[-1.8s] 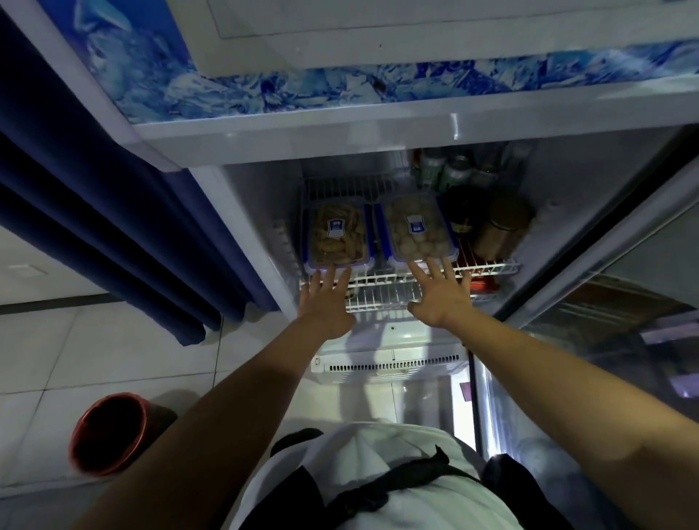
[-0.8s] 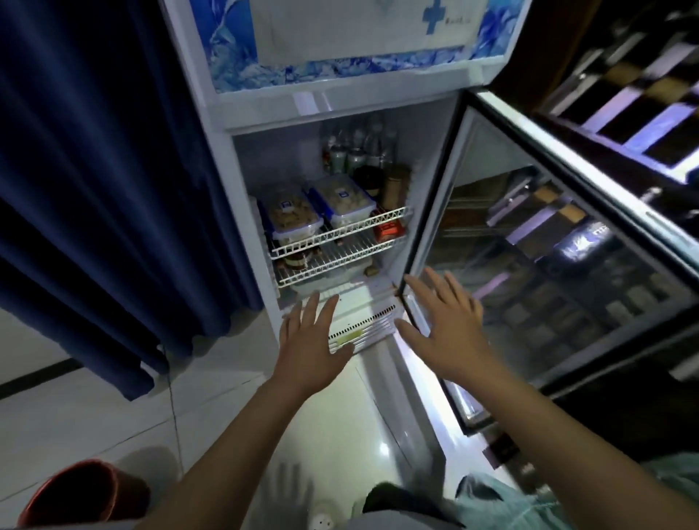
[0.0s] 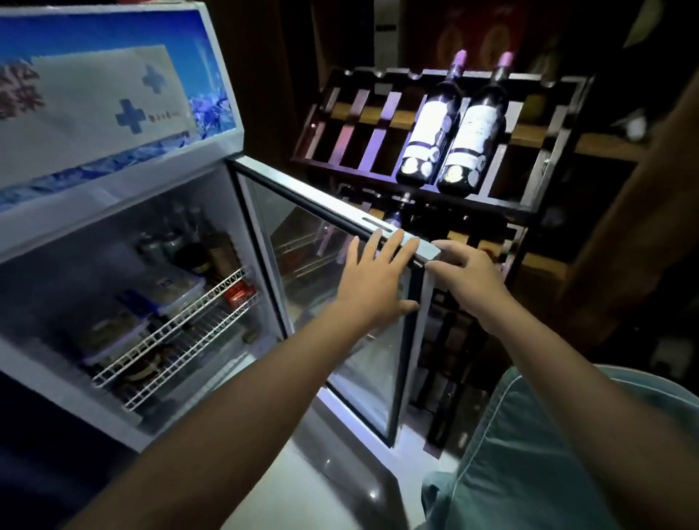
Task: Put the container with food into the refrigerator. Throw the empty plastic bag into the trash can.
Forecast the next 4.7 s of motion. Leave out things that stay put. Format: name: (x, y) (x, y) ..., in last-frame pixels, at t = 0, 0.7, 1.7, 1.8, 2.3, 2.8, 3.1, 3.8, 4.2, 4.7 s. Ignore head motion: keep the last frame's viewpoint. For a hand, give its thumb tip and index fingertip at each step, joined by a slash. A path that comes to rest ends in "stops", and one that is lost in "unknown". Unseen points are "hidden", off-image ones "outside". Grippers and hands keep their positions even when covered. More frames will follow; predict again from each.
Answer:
glass refrigerator door: (341, 301) (235, 308) (168, 287) (161, 286) (130, 283) (130, 283) hidden hidden hidden hidden
left hand: (420, 301)/(414, 234) (180, 393)/(137, 351) (66, 353)/outside (64, 353)/outside (20, 450)/outside outside unknown
right hand: (424, 264)/(420, 249) (171, 372)/(151, 319) (62, 340)/(47, 292) (65, 340)/(46, 292) (42, 402)/(11, 369) outside unknown

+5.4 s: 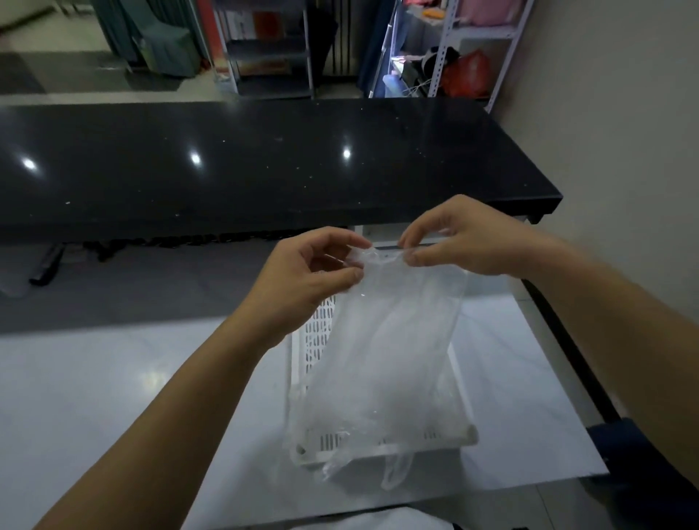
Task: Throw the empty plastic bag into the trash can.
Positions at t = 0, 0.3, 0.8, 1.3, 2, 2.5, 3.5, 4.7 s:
clear plastic bag: (384, 344) (436, 312) (593, 263) (547, 299) (417, 258) (449, 318) (645, 451) (647, 431)
clear plastic bag: hidden (368, 393) (368, 394) (385, 355) (340, 277) (358, 333) outside (672, 425)
left hand: (360, 273)/(368, 245) (348, 251)/(353, 234) (400, 347)/(397, 320) (418, 303)/(422, 297) (372, 200)/(372, 179) (424, 257)/(399, 182) (684, 419)/(677, 406) (642, 402)/(649, 395)
right hand: (400, 259)/(400, 259) (480, 221)/(480, 219) (668, 240)/(663, 241) (579, 276)/(570, 279) (446, 224)/(438, 215) (463, 288)/(472, 302) outside outside

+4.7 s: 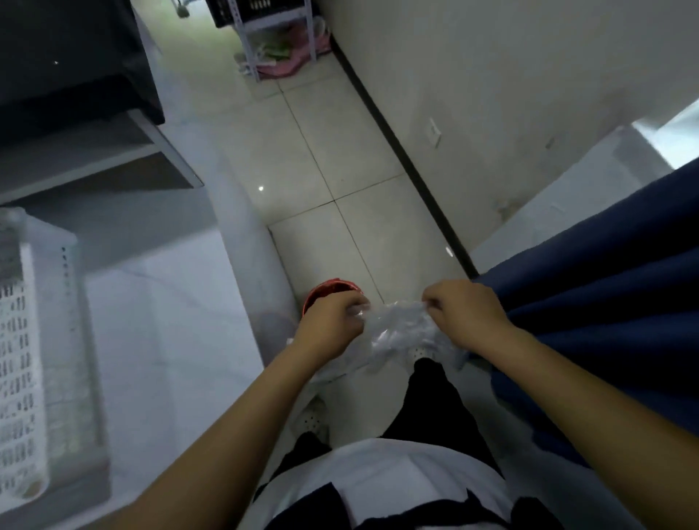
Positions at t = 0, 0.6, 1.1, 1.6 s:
clear plastic bag: (395, 333) (393, 299) (333, 308) (337, 315)
clear plastic bag: (388, 337) (395, 302) (333, 308) (337, 315)
left hand: (361, 319)/(372, 308) (380, 287)/(386, 289) (337, 316)/(335, 308) (358, 320)/(337, 311)
right hand: (432, 300)/(427, 309) (385, 281)/(382, 286) (368, 309)/(368, 294) (372, 308)/(374, 288)

